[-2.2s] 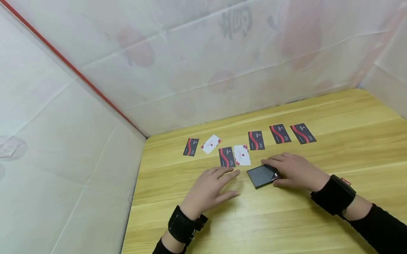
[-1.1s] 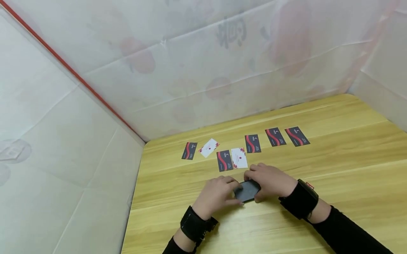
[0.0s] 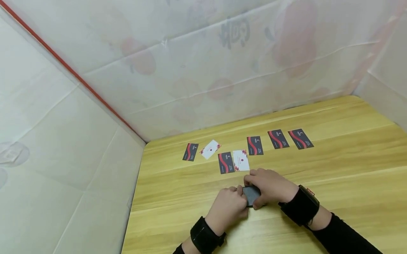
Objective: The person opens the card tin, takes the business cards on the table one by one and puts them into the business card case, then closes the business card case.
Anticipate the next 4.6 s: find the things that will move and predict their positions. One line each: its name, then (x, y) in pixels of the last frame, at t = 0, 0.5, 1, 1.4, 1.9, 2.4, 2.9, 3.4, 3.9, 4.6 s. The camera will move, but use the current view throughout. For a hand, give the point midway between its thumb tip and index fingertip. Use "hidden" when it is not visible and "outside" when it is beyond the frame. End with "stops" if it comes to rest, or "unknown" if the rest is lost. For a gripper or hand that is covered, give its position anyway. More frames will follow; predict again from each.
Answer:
black and silver business card case: (251, 196) (251, 199) (251, 208) (250, 204) stops
dark business card with red wave: (301, 139) (301, 139) (301, 139) (301, 139) (301, 139) (301, 139) (301, 139) (301, 139) (297, 143) (277, 157)
left hand: (246, 207) (251, 205) (245, 201) (246, 196) (248, 202) (248, 204) (248, 205) stops
right hand: (254, 201) (255, 205) (255, 212) (255, 205) (251, 195) (252, 199) (254, 192) (293, 154) (301, 157) (285, 170)

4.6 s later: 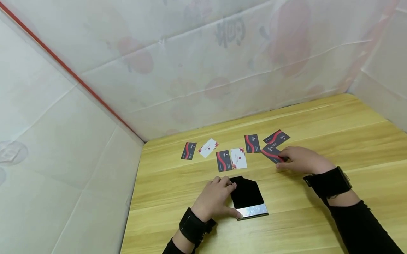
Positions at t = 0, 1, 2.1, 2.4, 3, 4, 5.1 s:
dark business card with red wave: (273, 154) (270, 171) (265, 170) (265, 171) (264, 170) (258, 168) (246, 187)
right hand: (282, 167) (270, 168) (269, 170) (268, 171) (268, 172) (265, 169) (251, 183)

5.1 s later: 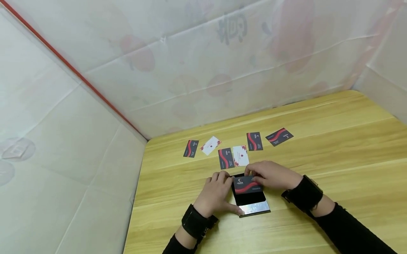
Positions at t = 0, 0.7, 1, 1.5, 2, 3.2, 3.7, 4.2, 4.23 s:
dark business card with red wave: (247, 185) (246, 186) (247, 189) (248, 193) (249, 197) (250, 200) stops
right hand: (253, 180) (251, 181) (253, 185) (254, 189) (255, 193) (258, 197) stops

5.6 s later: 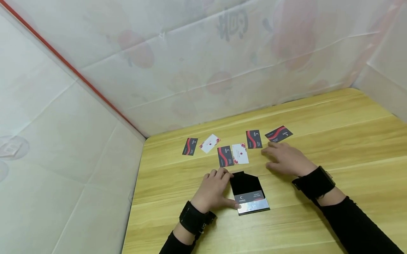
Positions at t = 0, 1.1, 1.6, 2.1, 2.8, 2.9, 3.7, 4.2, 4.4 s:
dark business card with red wave: (279, 134) (267, 148) (264, 159) (267, 165) stops
right hand: (269, 160) (271, 163) (273, 168) (277, 171) (272, 173) (272, 173) (275, 165) (275, 167) (275, 169)

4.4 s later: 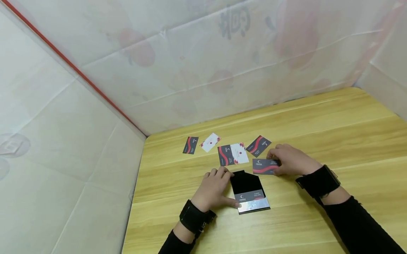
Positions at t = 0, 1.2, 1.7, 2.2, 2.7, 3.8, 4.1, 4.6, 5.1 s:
dark business card with red wave: (266, 167) (261, 163) (255, 166) (248, 178) (247, 183) stops
right hand: (275, 169) (270, 158) (265, 163) (256, 173) (253, 177) (252, 178) (252, 178) stops

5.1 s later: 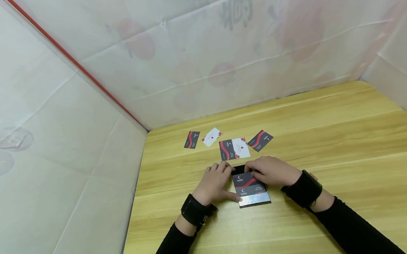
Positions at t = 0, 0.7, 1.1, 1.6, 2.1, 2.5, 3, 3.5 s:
dark business card with red wave: (248, 180) (250, 186) (250, 189) stops
right hand: (253, 176) (256, 184) (256, 185) (255, 189) (255, 190) (254, 191) (256, 192) (255, 177)

